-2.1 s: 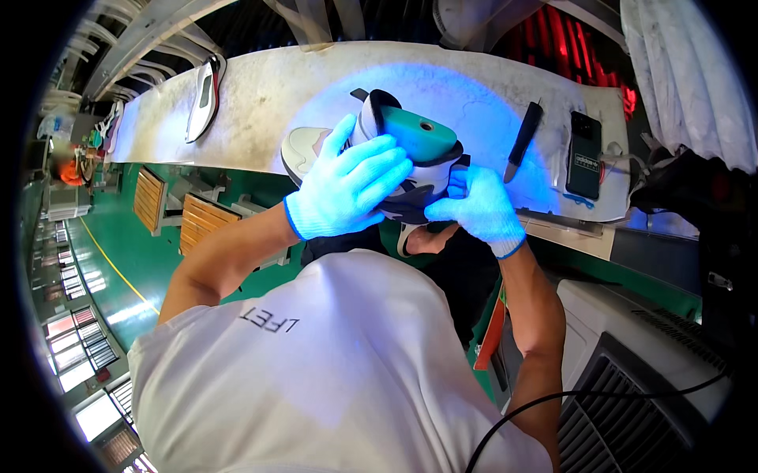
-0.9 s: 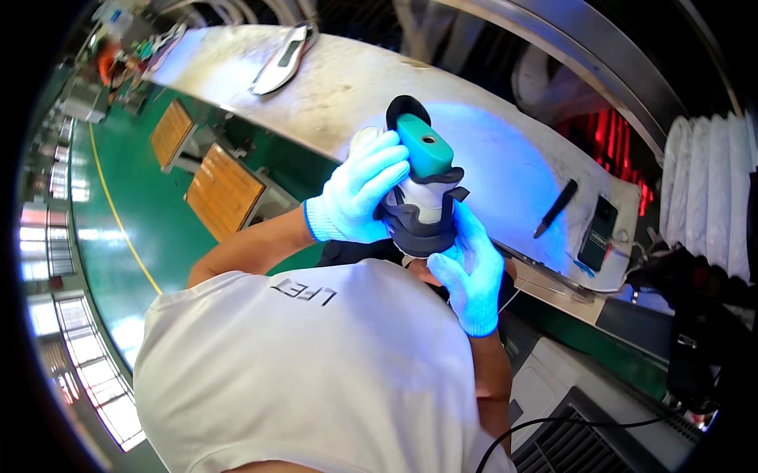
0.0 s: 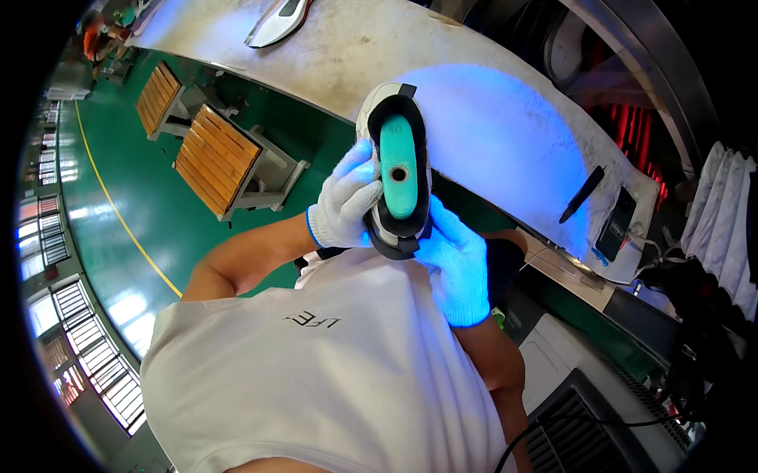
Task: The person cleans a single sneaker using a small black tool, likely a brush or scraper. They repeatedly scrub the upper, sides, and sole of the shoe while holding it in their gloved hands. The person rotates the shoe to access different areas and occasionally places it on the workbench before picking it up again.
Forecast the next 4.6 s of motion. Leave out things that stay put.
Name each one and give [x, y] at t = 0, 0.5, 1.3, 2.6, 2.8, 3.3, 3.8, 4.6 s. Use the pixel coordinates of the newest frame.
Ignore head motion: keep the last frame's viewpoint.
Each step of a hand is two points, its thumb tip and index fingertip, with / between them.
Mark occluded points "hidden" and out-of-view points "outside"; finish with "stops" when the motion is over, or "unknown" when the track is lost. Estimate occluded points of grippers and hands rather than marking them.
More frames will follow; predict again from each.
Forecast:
white and black sneaker on a teal last: [397, 171] [417, 160] [496, 127] [490, 120] [564, 53] hidden hidden hidden
black-handled knife: [582, 194] [582, 194] [559, 169] [559, 154] [558, 150] [552, 148] [554, 150] [559, 162]
left hand: [401, 213]/[395, 178] [425, 193]/[411, 167] [445, 142]/[469, 90] [435, 131]/[444, 88] [472, 61]/[482, 32] unknown
right hand: [423, 248]/[426, 204] [436, 250]/[451, 191] [552, 169]/[572, 167] [556, 167]/[589, 164] [559, 166]/[590, 167] [547, 166]/[580, 162] [553, 171]/[582, 165] [562, 177]/[581, 177]

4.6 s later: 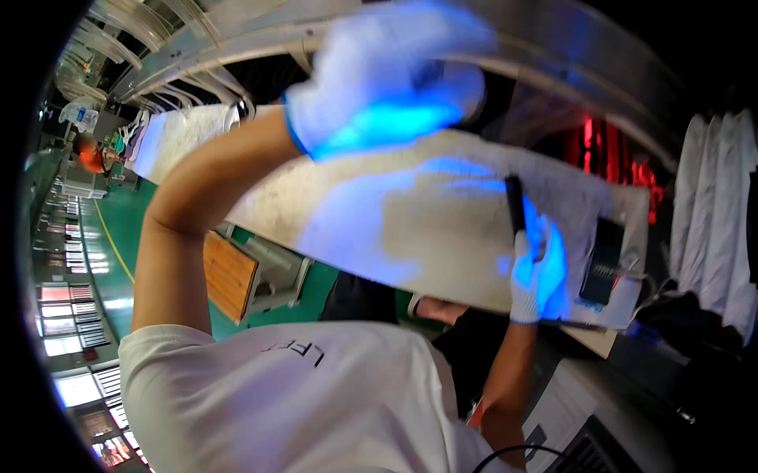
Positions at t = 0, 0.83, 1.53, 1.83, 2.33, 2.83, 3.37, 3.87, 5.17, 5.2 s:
white and grey sneaker upper on a teal last: hidden hidden hidden hidden hidden [566, 146] [411, 200] [434, 181] [405, 222] [410, 224]
black-handled knife: [516, 213] [509, 210] [513, 211] [514, 216] [516, 224] [517, 232] [514, 208] [513, 204] [505, 263] [505, 263]
left hand: [467, 76]/[471, 10] [401, 43]/[389, 33] [496, 136]/[500, 132] [626, 174]/[619, 149] [626, 154]/[619, 143] [568, 160]/[553, 137] [331, 247]/[340, 199] [414, 249]/[395, 158] [401, 275]/[367, 199] [401, 276]/[367, 202]
right hand: [520, 232]/[545, 219] [518, 239]/[537, 222] [508, 229]/[528, 213] [487, 241]/[507, 224] [501, 246]/[512, 230] [508, 229]/[521, 211] [502, 217]/[519, 202] [505, 213]/[520, 200] [377, 296]/[432, 212] [381, 295]/[437, 213]

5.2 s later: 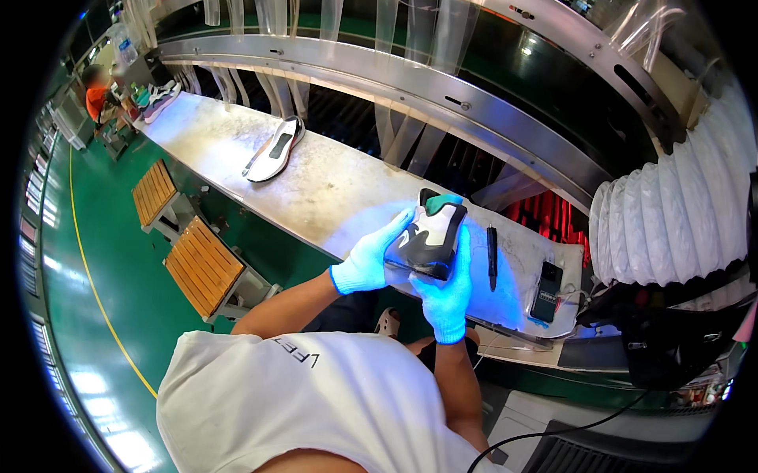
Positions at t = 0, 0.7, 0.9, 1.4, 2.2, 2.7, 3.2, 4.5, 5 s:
white and grey sneaker upper on a teal last: [428, 235] [411, 227] [411, 227] [411, 227] [411, 227] [411, 227] [419, 218] [439, 261] [435, 271]
black shoe sole with pinkish tread: hidden hidden hidden hidden hidden [458, 264] [467, 276] [435, 318] [436, 319]
black-handled knife: [491, 258] [503, 260] [499, 259] [509, 248] [515, 253] [513, 266] stops
left hand: [415, 269]/[413, 209] [520, 205]/[540, 172] [613, 139]/[619, 122] [590, 127]/[597, 117] [576, 120]/[582, 113] [411, 326]/[427, 307] [393, 250]/[395, 218] [420, 307]/[428, 299] [430, 327]/[409, 316]
right hand: [405, 274]/[454, 225] [490, 270]/[505, 261] [487, 269]/[503, 262] [488, 264]/[499, 256] [488, 270]/[498, 263] [417, 311]/[439, 286] [441, 317]/[462, 300] [451, 318]/[465, 302] [431, 328]/[450, 320]

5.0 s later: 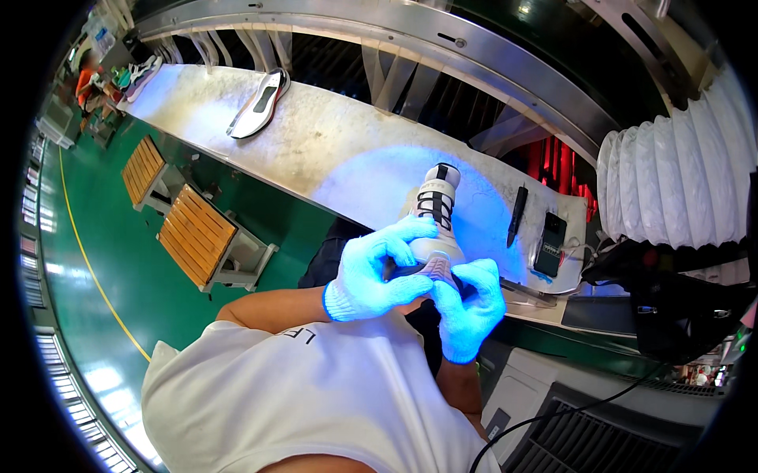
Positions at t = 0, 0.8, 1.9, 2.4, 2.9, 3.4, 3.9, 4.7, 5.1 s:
white and grey sneaker upper on a teal last: [434, 219] [436, 225] [406, 215] [399, 205] [395, 197] [392, 187] [390, 190] [376, 177] [374, 178]
black shoe sole with pinkish tread: [436, 272] [444, 281] [418, 286] [409, 245] [404, 226] [408, 230] [410, 233] [395, 215] [396, 206]
left hand: [429, 281]/[406, 268] [436, 286]/[411, 273] [409, 278]/[422, 248] [399, 259]/[417, 221] [384, 235]/[407, 201] [403, 228]/[410, 193] [404, 226]/[409, 195] [387, 207]/[395, 174] [383, 201]/[393, 168]
right hand: [431, 281]/[451, 272] [439, 285]/[461, 281] [391, 281]/[438, 245] [392, 248]/[444, 220] [383, 229]/[433, 209] [377, 228]/[431, 211] [382, 239]/[429, 223] [371, 230]/[421, 201] [380, 222]/[425, 195]

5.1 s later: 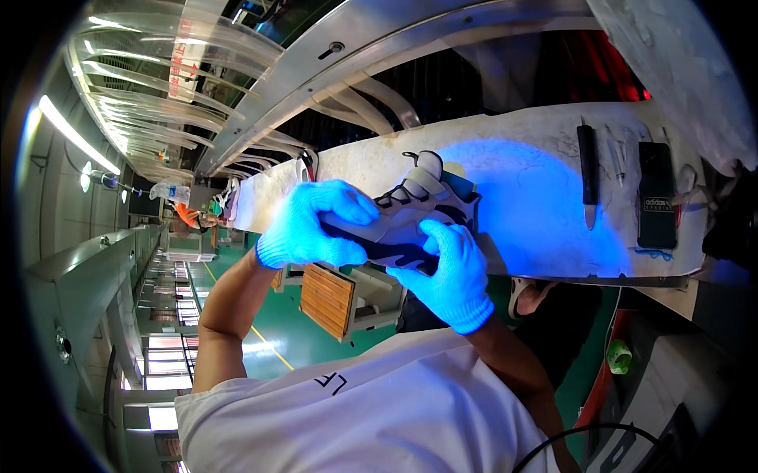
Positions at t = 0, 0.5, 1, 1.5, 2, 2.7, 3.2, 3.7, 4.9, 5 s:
white and grey sneaker upper on a teal last: [412, 208] [411, 198] [409, 228] [413, 227] [403, 224] [413, 222] [403, 261] [455, 229] [393, 291] [395, 287]
black shoe sole with pinkish tread: [391, 253] [388, 240] [394, 265] [394, 263] [383, 262] [382, 260] [380, 293] [492, 260] [377, 341] [383, 347]
left hand: [360, 262]/[362, 221] [380, 236]/[383, 201] [365, 288]/[382, 222] [353, 275]/[364, 224] [351, 275]/[370, 209] [415, 262]/[392, 217] [301, 304]/[354, 222] [466, 329]/[458, 286] [389, 378]/[380, 361] [385, 381]/[381, 364]
right hand: [397, 268]/[424, 223] [381, 254]/[411, 210] [397, 281]/[441, 233] [409, 280]/[451, 237] [405, 279]/[440, 232] [395, 272]/[426, 227] [437, 308]/[487, 244] [484, 305]/[507, 264] [350, 366]/[362, 311] [361, 371]/[369, 315]

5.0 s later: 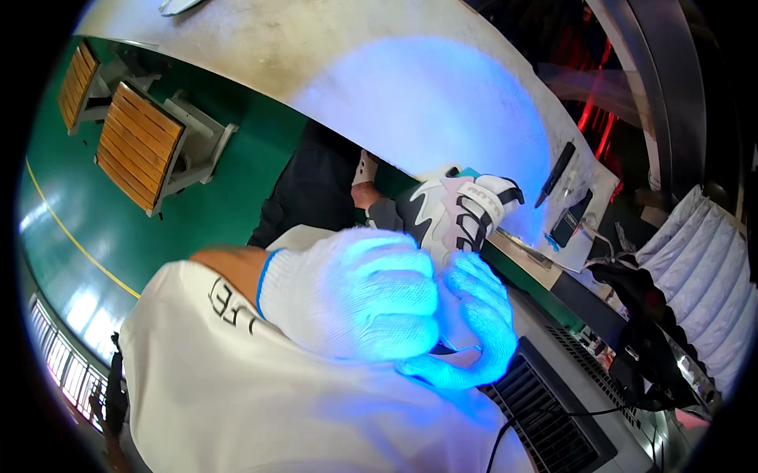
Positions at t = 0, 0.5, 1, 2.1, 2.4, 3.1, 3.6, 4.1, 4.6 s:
white and grey sneaker upper on a teal last: [450, 227] [473, 247] [467, 242] [477, 217] [466, 155] [470, 169] [469, 159] [470, 162] [488, 119]
black shoe sole with pinkish tread: [423, 310] [452, 334] [461, 335] [479, 300] [471, 231] [455, 207] [461, 207] [435, 195] [473, 172]
left hand: [417, 349]/[435, 336] [450, 348]/[458, 317] [454, 344]/[476, 307] [470, 312]/[492, 275] [470, 240]/[494, 211] [444, 216]/[462, 187] [433, 215]/[448, 184] [463, 190]/[481, 161] [445, 154]/[506, 118]
right hand: [414, 355]/[466, 286] [446, 351]/[498, 321] [457, 339]/[489, 332] [492, 335]/[514, 333] [465, 246]/[494, 208] [461, 231]/[493, 201] [463, 237]/[492, 197] [491, 194]/[507, 181] [540, 172]/[513, 154]

